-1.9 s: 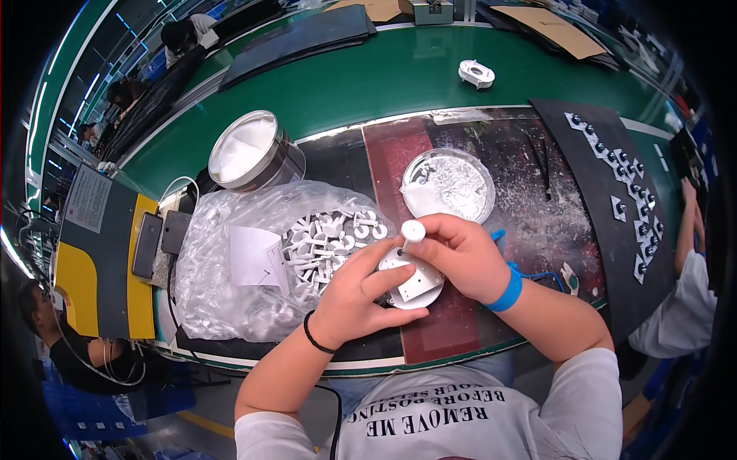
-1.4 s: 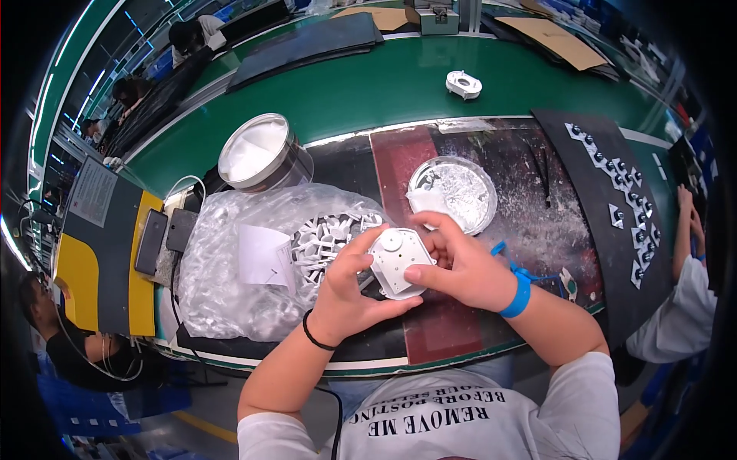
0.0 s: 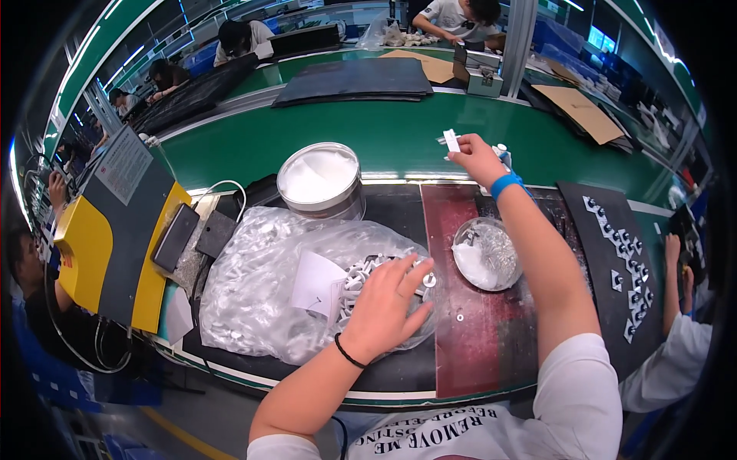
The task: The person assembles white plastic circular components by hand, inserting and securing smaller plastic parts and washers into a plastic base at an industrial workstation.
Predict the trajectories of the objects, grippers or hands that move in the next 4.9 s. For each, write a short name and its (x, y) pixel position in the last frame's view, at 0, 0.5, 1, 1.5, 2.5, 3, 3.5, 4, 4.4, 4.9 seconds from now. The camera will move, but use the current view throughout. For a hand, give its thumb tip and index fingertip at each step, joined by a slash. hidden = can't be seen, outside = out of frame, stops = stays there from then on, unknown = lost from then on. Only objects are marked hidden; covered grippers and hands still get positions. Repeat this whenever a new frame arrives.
white round plastic base: (450, 143) (443, 307) (444, 313) (445, 316) (453, 315) (448, 313) (445, 311) (445, 316) stops
square plate with black lens: (630, 330) (630, 330) (630, 330) (628, 327) (515, 305) (447, 314) (448, 317) (444, 319) (445, 322) (449, 323)
left hand: (427, 306)/(427, 262) (447, 339)/(429, 264) (420, 338)/(404, 270) (417, 343)/(400, 272) (436, 342)/(429, 276) (445, 342)/(432, 274) (437, 341)/(435, 272) (443, 349)/(441, 292) (443, 354)/(440, 301) (444, 355)/(441, 305)
right hand: (448, 156)/(455, 143) (463, 290)/(437, 269) (579, 290)/(586, 275) (608, 331)/(622, 323) (512, 305)/(508, 274) (447, 310)/(448, 294) (448, 344)/(444, 312) (449, 345)/(440, 318) (449, 348)/(441, 324) (450, 351)/(441, 327)

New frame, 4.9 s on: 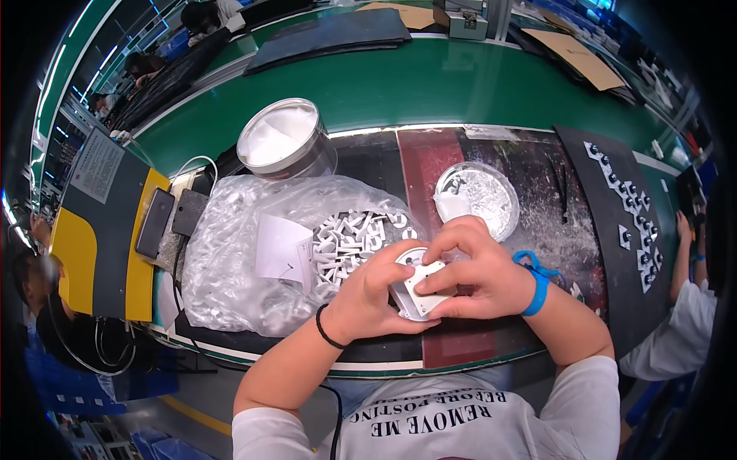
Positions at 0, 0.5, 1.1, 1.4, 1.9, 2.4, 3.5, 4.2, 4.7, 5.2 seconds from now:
white round plastic base: (418, 285) (417, 284) (406, 280) (408, 285) (411, 267) (337, 217) (363, 232) (373, 245) (380, 254) hidden
white plastic pin with disc head: hidden hidden hidden hidden hidden hidden (495, 211) (479, 214) (485, 212) (490, 207)
square plate with black lens: (428, 287) (427, 286) (414, 281) (418, 288) (418, 272) (333, 210) (361, 228) (375, 240) (383, 248) hidden
left hand: (432, 321)/(419, 266) (432, 322)/(419, 272) (424, 317)/(412, 276) (423, 315)/(417, 287) (429, 307)/(404, 262) (366, 251)/(303, 197) (390, 269)/(362, 216) unknown
right hand: (435, 318)/(423, 291) (437, 313)/(428, 289) (430, 279)/(415, 239) (424, 275)/(401, 257) (434, 263)/(410, 236) (407, 271)/(399, 254) (469, 220)/(468, 209) (494, 221)/(488, 214) (492, 217)/(488, 208) (499, 213)/(485, 204)

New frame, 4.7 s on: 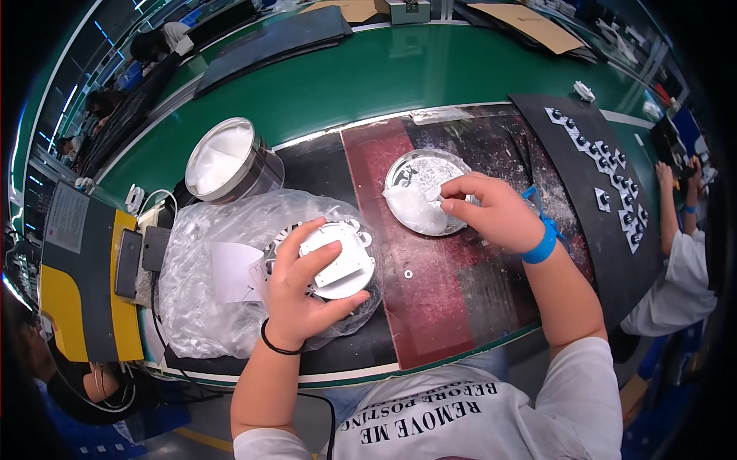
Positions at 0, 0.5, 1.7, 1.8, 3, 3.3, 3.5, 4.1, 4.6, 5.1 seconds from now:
white round plastic base: (337, 261) hidden (388, 286) (396, 290) (377, 274) (383, 248) (416, 101) (380, 80) stops
white round plastic base: (583, 90) (583, 90) (583, 90) (583, 90) (583, 90) (583, 90) (583, 90) (492, 74) (413, 199) (405, 309)
white plastic pin with disc head: (442, 199) (448, 194) (432, 205) (424, 217) (367, 244) (370, 218) (406, 74) (378, 60) stops
square plate with black lens: (334, 256) hidden (391, 282) (401, 286) (378, 272) (381, 246) (414, 91) (380, 70) stops
right hand: (449, 204)/(444, 195) (453, 199)/(439, 192) (435, 214)/(417, 205) (425, 226)/(407, 216) (404, 258)/(395, 208) (408, 241)/(392, 199) (426, 95)/(421, 95) (485, 78)/(499, 60) (427, 146)/(406, 140) (475, 250)/(467, 206)

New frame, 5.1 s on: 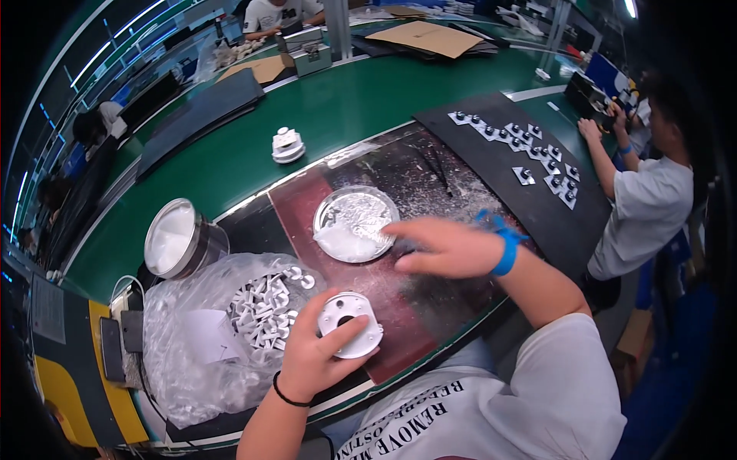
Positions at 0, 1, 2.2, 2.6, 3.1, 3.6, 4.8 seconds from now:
white round plastic base: (349, 325) (330, 316) (345, 326) (320, 312) (301, 308) (303, 309) (293, 311)
square plate with black lens: hidden (424, 218) (360, 323) (337, 308) (329, 301) (330, 302) (320, 311)
left hand: (371, 352)/(367, 322) (362, 335)/(343, 297) (381, 351)/(312, 277) (370, 342)/(299, 272) (358, 327)/(298, 282) (358, 327)/(304, 293) (351, 329)/(306, 301)
right hand: (405, 262)/(389, 227) (437, 211)/(423, 201) (352, 319)/(346, 313) (344, 320)/(314, 282) (343, 323)/(322, 290) (347, 322)/(324, 294) (326, 303)/(309, 284)

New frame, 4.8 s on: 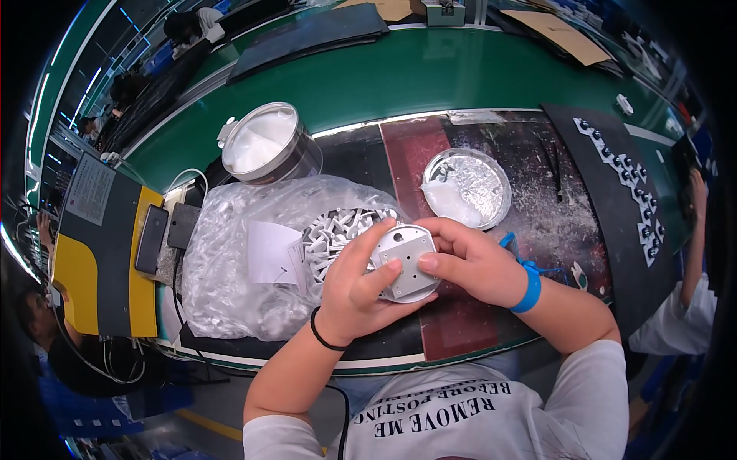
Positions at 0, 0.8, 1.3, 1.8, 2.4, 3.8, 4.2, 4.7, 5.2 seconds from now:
white round plastic base: (405, 263) (341, 224) (351, 225) (357, 230) (349, 237) (413, 273) (416, 272) (416, 271) (406, 252)
white plastic pin with disc head: hidden hidden hidden hidden (490, 185) (438, 212) (434, 212) (434, 221) (403, 228)
square plate with black lens: (409, 267) (337, 217) (348, 219) (353, 223) (346, 230) (414, 269) (417, 268) (419, 270) (408, 256)
left hand: (427, 296)/(408, 254) (376, 252)/(321, 213) (386, 254)/(343, 213) (386, 258)/(349, 217) (379, 267)/(350, 220) (427, 307)/(426, 261) (429, 306)/(429, 260) (429, 306)/(428, 259) (425, 294)/(402, 249)
right hand: (420, 262)/(403, 234) (401, 273)/(379, 260) (389, 290)/(364, 282) (385, 301)/(367, 292) (478, 195)/(476, 188) (440, 225)/(423, 213) (433, 224)/(416, 219) (428, 234)/(417, 218) (425, 257)/(418, 209)

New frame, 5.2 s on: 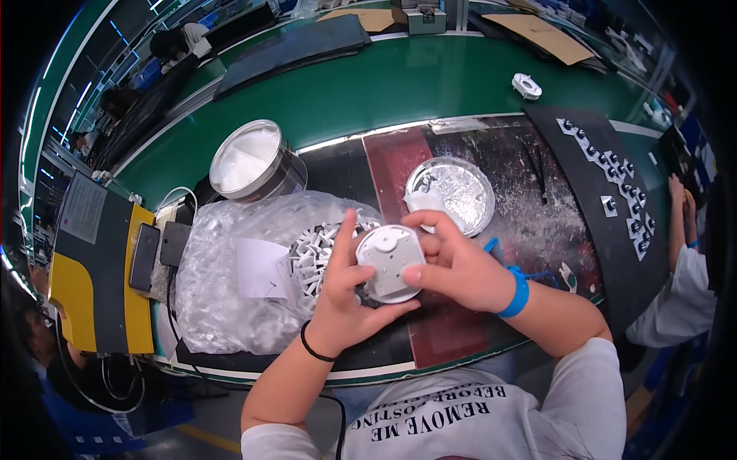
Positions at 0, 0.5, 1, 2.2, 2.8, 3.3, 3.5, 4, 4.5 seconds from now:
white round plastic base: (390, 264) (436, 85) (406, 85) stops
white round plastic base: (526, 86) (526, 86) (479, 66) (392, 286) (384, 270) (388, 272) (401, 285) (402, 289) (394, 279)
white plastic pin with disc head: (386, 242) (431, 68) (401, 67) stops
square plate with black lens: (393, 268) (434, 78) (405, 77) stops
square plate with black lens: hidden hidden hidden (601, 202) (445, 256) (430, 247) (423, 296) (404, 287) (402, 275)
left hand: (412, 304)/(386, 261) (388, 282)/(363, 247) (387, 284)/(380, 246) (403, 315)/(404, 276) (407, 300)/(369, 245) (410, 301)/(377, 239) (413, 317)/(388, 243) (416, 325)/(366, 228) (414, 309)/(378, 241)
right hand: (409, 268)/(401, 221) (446, 86)/(458, 86) (486, 93)/(498, 89) (586, 210)/(600, 199) (463, 244)/(453, 229) (431, 231)/(412, 221) (420, 285)/(413, 270) (401, 297)/(388, 267) (423, 303)/(404, 259)

